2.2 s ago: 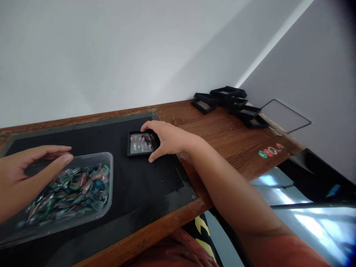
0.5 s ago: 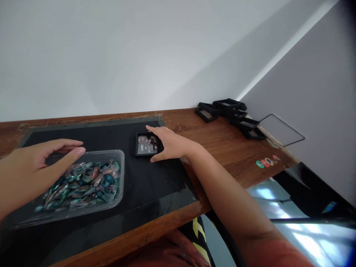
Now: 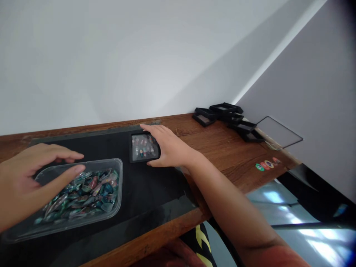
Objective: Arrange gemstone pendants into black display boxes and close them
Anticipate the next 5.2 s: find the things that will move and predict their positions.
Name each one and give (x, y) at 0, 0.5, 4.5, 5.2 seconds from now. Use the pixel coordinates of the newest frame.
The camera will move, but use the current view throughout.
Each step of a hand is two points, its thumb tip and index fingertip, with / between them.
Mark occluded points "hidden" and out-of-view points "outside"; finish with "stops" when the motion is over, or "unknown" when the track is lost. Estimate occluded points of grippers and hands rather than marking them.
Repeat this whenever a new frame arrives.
black display box filled with pendants: (145, 147) (142, 145) hidden outside
black hinged display box: hidden hidden (209, 110) (195, 114)
right hand: (150, 162)/(138, 126) (145, 162)/(132, 120) (206, 119)/(207, 116) (200, 111)/(195, 114)

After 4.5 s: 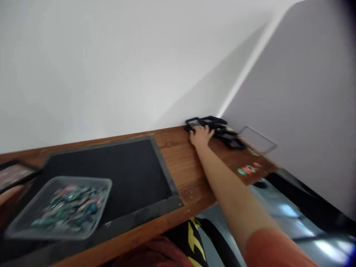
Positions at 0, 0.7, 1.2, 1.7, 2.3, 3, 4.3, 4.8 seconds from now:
black display box filled with pendants: hidden outside (9, 184) stops
black hinged display box: (195, 124) (184, 128) (167, 132) (136, 169) (138, 166) (137, 168) (143, 184) (138, 182)
clear plastic tub of pendants: (64, 208) (64, 208) (64, 208) (64, 208) (51, 190) (54, 189) stops
right hand: (193, 132)/(194, 129) (186, 125)/(185, 127) (173, 133)/(174, 135) (150, 170)/(150, 165) (140, 177)/(142, 141) (145, 178)/(138, 149) (148, 200)/(136, 170) (142, 174)/(143, 164)

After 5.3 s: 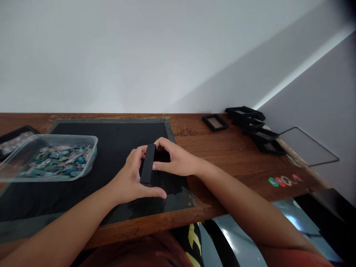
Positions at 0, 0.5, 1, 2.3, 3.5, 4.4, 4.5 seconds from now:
black hinged display box: (148, 165) (151, 162) (165, 162) (163, 151) (166, 152) stops
left hand: (163, 191)/(153, 149) (164, 191)/(149, 146) (157, 168)/(142, 153) (165, 198)/(167, 168) unknown
right hand: (149, 167)/(157, 154) (153, 166)/(166, 157) (171, 155)/(181, 150) (167, 141)/(167, 134) (172, 131)/(173, 120) (156, 160)/(154, 151) (157, 162)/(159, 157)

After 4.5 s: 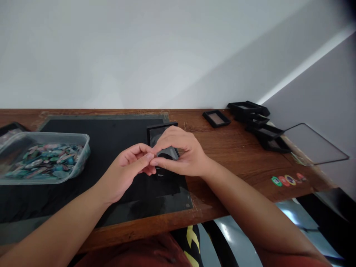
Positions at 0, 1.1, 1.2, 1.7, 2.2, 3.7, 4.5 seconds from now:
green gemstone pendant: hidden hidden hidden hidden (56, 133) (164, 152) (163, 159)
left hand: (157, 153)/(155, 158) (67, 158)/(62, 156) (67, 159)/(62, 159) (75, 157)/(69, 159) (64, 142)/(59, 142) (152, 159)/(150, 160) (151, 160)/(145, 163)
right hand: (151, 163)/(153, 157) (157, 156)/(160, 156) (158, 154)/(160, 153) (158, 152)/(160, 150) (157, 152)/(159, 150) (165, 158)/(160, 150) (169, 165)/(164, 151)

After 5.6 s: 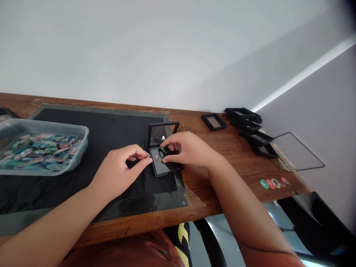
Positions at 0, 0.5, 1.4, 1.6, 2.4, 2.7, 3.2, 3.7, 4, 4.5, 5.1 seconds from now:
green gemstone pendant: (162, 154) (162, 151) (158, 153) (160, 154) (156, 152) (158, 154) (158, 154) (159, 155) (157, 154) (154, 154) (153, 156)
left hand: (151, 158)/(148, 162) (149, 156)/(143, 160) (150, 155)/(145, 157) (152, 156)/(150, 156) (156, 161)/(154, 160) (154, 161)/(151, 158) (151, 158)/(151, 156) (149, 157)/(153, 156) (149, 159)/(147, 165) (151, 156)/(151, 156) (147, 154)/(148, 158)
right hand: (163, 162)/(162, 149) (160, 156)/(162, 148) (164, 154)/(154, 147) (156, 158)/(149, 150) (163, 155)/(155, 146) (173, 154)/(168, 149) (167, 158)/(162, 149) (155, 165)/(153, 151) (145, 163)/(146, 160) (151, 146)/(150, 151) (141, 167)/(141, 155)

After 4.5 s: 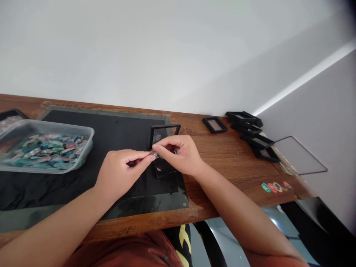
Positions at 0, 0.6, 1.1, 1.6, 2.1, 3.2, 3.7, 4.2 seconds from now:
left hand: (153, 157)/(153, 157) (149, 154)/(151, 158) (144, 150)/(145, 147) (139, 149)/(141, 153) (140, 151)/(142, 155) unknown
right hand: (153, 147)/(152, 152) (144, 167)/(144, 155) (172, 149)/(170, 144) (174, 155)/(169, 145) (176, 155)/(169, 142) (175, 152)/(174, 142) (174, 136)/(176, 139) (166, 146)/(166, 144)

